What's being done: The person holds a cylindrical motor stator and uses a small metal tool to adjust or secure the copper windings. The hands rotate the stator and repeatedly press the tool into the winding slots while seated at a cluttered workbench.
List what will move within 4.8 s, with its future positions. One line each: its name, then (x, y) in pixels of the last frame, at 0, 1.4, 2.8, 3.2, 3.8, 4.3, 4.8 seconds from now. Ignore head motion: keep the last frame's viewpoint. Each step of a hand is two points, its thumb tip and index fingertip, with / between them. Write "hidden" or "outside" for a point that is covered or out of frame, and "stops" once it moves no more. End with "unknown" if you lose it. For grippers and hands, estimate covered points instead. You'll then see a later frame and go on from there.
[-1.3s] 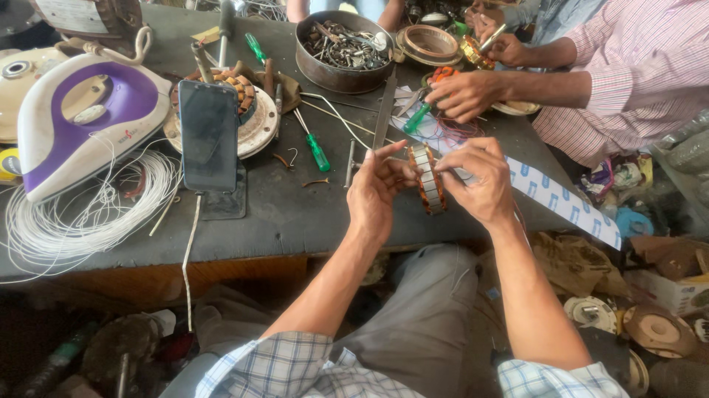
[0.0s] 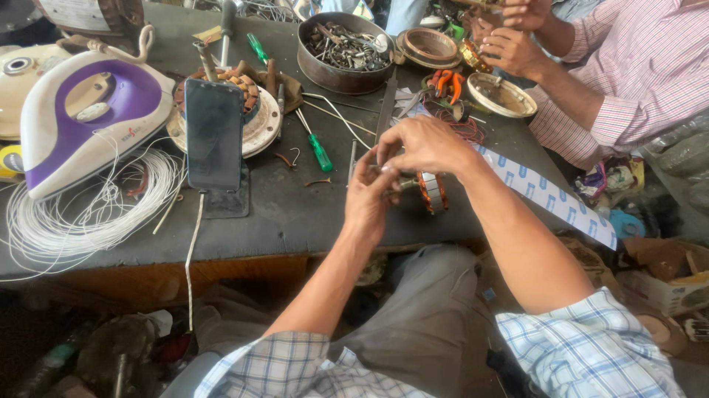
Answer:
long white insulation paper strip with blue print: hidden hidden hidden (470, 184) (495, 209) (508, 231) (480, 183)
left hand: (394, 170)/(380, 147) (343, 142)/(389, 148) (373, 158)/(369, 146) (412, 177)/(384, 150) (411, 173)/(394, 150) (354, 145)/(398, 150) (366, 145)/(401, 162)
right hand: (392, 168)/(383, 159) (447, 181)/(448, 173) (391, 169)/(389, 158) (395, 154)/(395, 148) (443, 163)/(447, 155) (446, 183)/(447, 174) (452, 183)/(452, 169)

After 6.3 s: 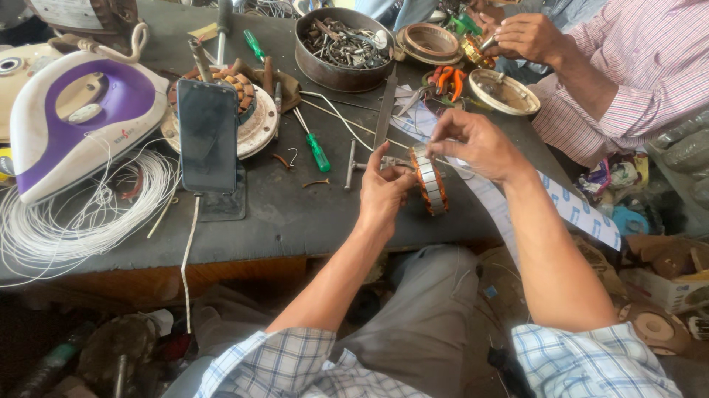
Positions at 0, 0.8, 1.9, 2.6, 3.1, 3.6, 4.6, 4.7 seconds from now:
motor stator with copper windings and steel shaft: (429, 181) (430, 179) (431, 190) (429, 181) (428, 179) (428, 179) (434, 197) (434, 197)
long white insulation paper strip with blue print: (495, 207) (510, 237) (477, 153) (511, 228) (508, 238) (476, 185) hidden hidden
left hand: (416, 178)/(387, 145) (365, 141)/(407, 153) (329, 153)/(357, 144) (389, 158)/(399, 152) (358, 161)/(400, 159) (349, 169)/(391, 161) (310, 159)/(349, 149) (314, 163)/(348, 150)
right hand: (432, 148)/(433, 141) (448, 183)/(446, 172) (382, 171)/(381, 163) (449, 159)/(438, 156) (450, 184)/(446, 174) (450, 187)/(446, 177) (398, 181)/(395, 178) (393, 180)/(389, 176)

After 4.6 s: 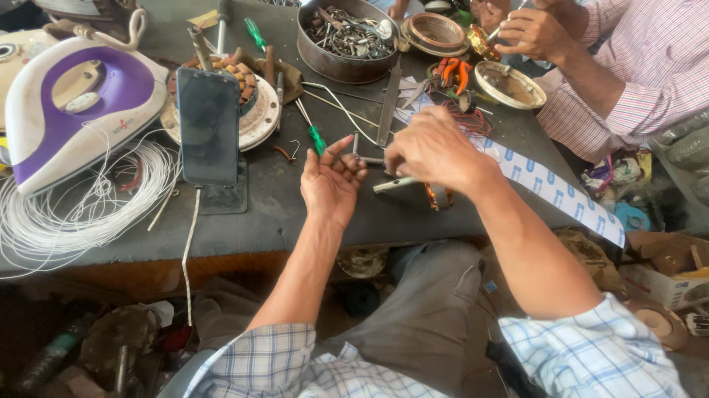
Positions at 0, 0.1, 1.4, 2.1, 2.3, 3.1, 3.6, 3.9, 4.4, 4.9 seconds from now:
motor stator with copper windings and steel shaft: (436, 190) (436, 190) (434, 175) (433, 174) (431, 172) (433, 173) (434, 174) (435, 179) (437, 187) (436, 181)
long white insulation paper strip with blue print: hidden hidden (513, 224) (508, 232) (479, 181) (525, 243) (523, 237) (504, 201) (475, 147) (473, 179)
left hand: (310, 148)/(351, 139) (314, 153)/(349, 140) (368, 142)/(410, 147) (362, 151)/(411, 146) (362, 151)/(412, 144) (346, 167)/(396, 159) (305, 167)/(355, 148) (304, 163)/(353, 144) (322, 170)/(372, 157) (328, 160)/(387, 148)
right hand: (400, 172)/(397, 169) (395, 171)/(391, 167) (441, 156)/(435, 148) (456, 172)/(451, 167) (456, 175)/(448, 168) (452, 179)/(453, 168) (450, 168)/(448, 158) (409, 174)/(406, 164) (396, 181)/(395, 175) (401, 151)/(399, 140)

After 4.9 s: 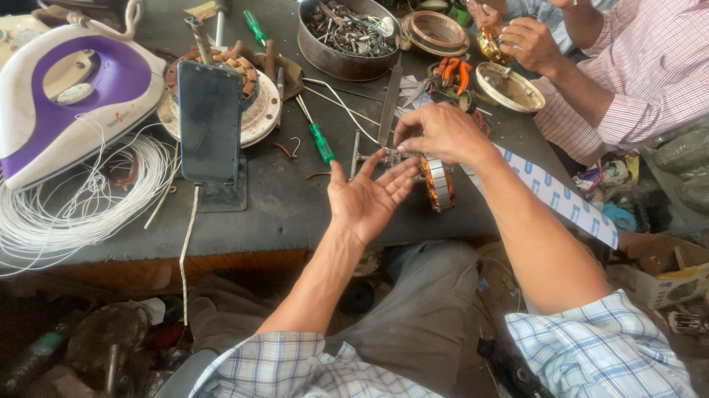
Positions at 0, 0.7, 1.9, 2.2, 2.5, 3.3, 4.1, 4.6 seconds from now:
long white insulation paper strip with blue print: (474, 179) (508, 218) (482, 179) (496, 187) (508, 194) (508, 220) (483, 184) (482, 183)
left hand: (328, 156)/(388, 146) (332, 142)/(389, 140) (313, 141)/(381, 161) (297, 140)/(361, 157) (286, 140)/(356, 142) (352, 145)/(410, 147) (339, 152)/(409, 151) (326, 152)/(403, 148)
right hand: (402, 149)/(401, 139) (438, 146)/(439, 140) (452, 174)/(449, 165) (422, 180)/(418, 170) (399, 184)/(395, 183) (439, 156)/(435, 146) (456, 182)/(451, 173) (450, 177)/(449, 166)

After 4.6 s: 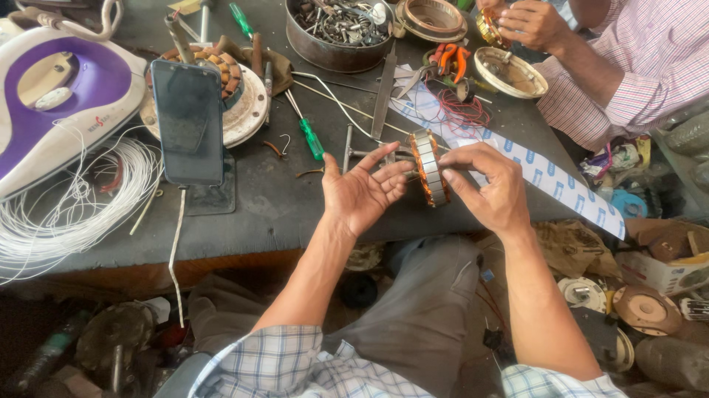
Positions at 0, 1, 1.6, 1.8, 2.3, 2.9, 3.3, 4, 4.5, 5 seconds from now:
long white insulation paper strip with blue print: (480, 179) (522, 224) (481, 142) (428, 100) (507, 213) (513, 225) (512, 226) (510, 233) (493, 203) (474, 171)
left hand: (318, 149)/(398, 143) (310, 132)/(374, 146) (272, 141)/(350, 135) (309, 148)/(373, 140) (341, 136)/(397, 133) (391, 154)/(387, 132) (411, 164)/(396, 131) (365, 158)/(383, 136) (356, 159)/(385, 153) (320, 150)/(340, 139)
right hand: (446, 173)/(445, 161) (412, 185)/(411, 166) (390, 169)/(386, 163) (376, 165)/(371, 160) (423, 146)/(413, 142) (455, 170)/(447, 162) (455, 167)/(449, 159) (450, 174)/(449, 163) (449, 168)/(448, 158) (446, 163)/(441, 152)

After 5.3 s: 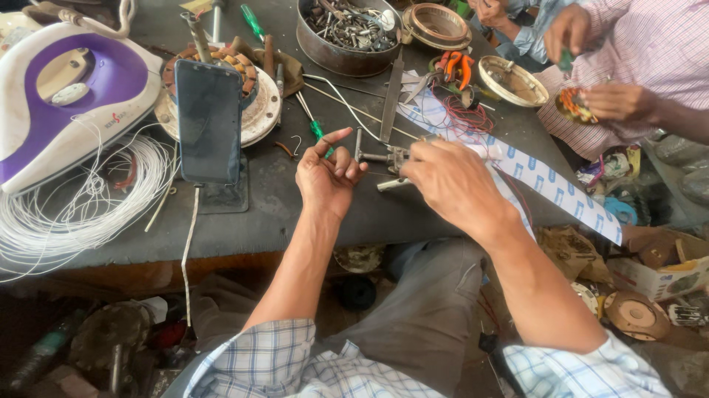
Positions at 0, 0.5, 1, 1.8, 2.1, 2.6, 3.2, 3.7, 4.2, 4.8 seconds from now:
long white insulation paper strip with blue print: (512, 199) (430, 107) (510, 218) (516, 234) (523, 242) (534, 255) (535, 255) (506, 197) (423, 100) (516, 226)
left hand: (322, 146)/(347, 131) (376, 152)/(396, 143) (394, 160)/(414, 137) (416, 172)/(411, 156) (380, 159)/(417, 151) (360, 167)/(397, 157) (325, 156)/(364, 151) (317, 154)/(356, 146) (362, 148)/(396, 152) (390, 150)/(417, 151)
right hand: (409, 177)/(408, 176) (389, 161)/(383, 153) (442, 157)/(434, 149) (462, 178)/(461, 169) (461, 180)/(457, 170) (462, 183)/(462, 172) (454, 167)/(451, 156) (402, 188)/(401, 181) (381, 147)/(373, 142) (457, 166)/(452, 156)

